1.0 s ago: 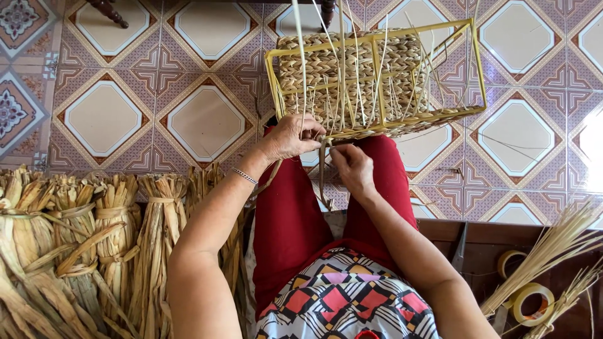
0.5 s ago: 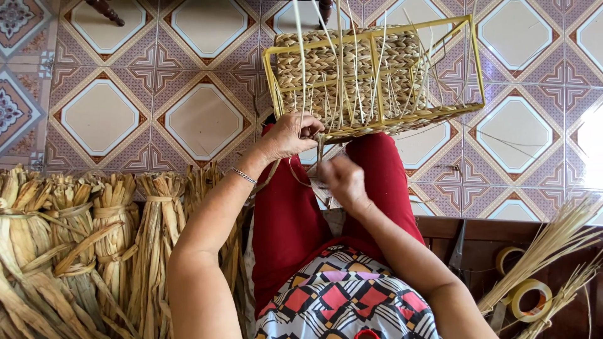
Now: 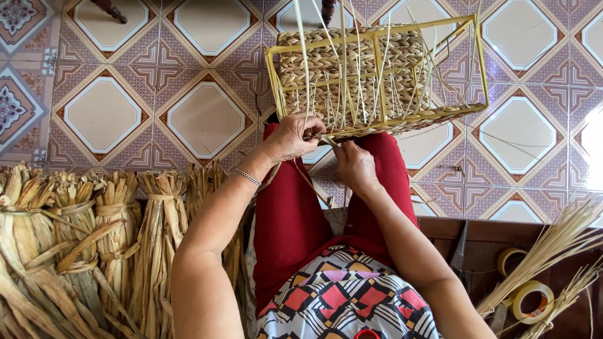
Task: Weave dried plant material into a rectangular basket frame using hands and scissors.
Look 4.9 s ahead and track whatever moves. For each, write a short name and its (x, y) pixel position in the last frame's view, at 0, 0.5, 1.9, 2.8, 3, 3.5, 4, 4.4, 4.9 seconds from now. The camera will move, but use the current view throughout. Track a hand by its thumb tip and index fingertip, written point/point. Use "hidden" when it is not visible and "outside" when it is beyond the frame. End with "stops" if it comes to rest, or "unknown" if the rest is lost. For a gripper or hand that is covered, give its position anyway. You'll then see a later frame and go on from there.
flat dried water hyacinth strand: (335, 147) (356, 158) (345, 148) (340, 147) (341, 146) (340, 147) (376, 174) (376, 171) (375, 160)
left hand: (316, 140)/(320, 132) (317, 140)/(320, 136) (337, 136)/(338, 130) (346, 147)/(342, 135) (343, 142)/(343, 135) (345, 146)/(341, 141) (338, 149)/(348, 142) (341, 162)/(346, 137) (344, 141)/(339, 142)
right hand: (338, 146)/(344, 152) (355, 157)/(356, 160) (356, 138)/(348, 145) (354, 149)/(359, 150) (354, 148)/(359, 149) (352, 151)/(358, 149) (399, 196)/(407, 196) (405, 194)/(408, 166) (363, 152)/(373, 153)

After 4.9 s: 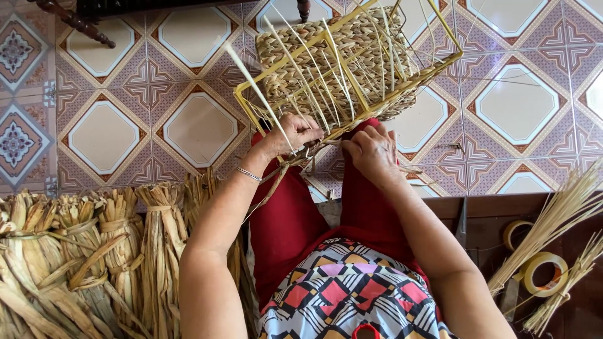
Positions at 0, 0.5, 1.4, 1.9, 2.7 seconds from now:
flat dried water hyacinth strand: (356, 151) (361, 169) (328, 138) stops
left hand: (323, 136)/(318, 137) (317, 146)/(321, 140) (320, 128)/(319, 124) (325, 139)/(318, 129) (328, 134)/(325, 125)
right hand: (344, 144)/(354, 144) (361, 165)/(353, 158) (340, 125)/(330, 135) (334, 141)/(339, 138) (333, 144)/(336, 140)

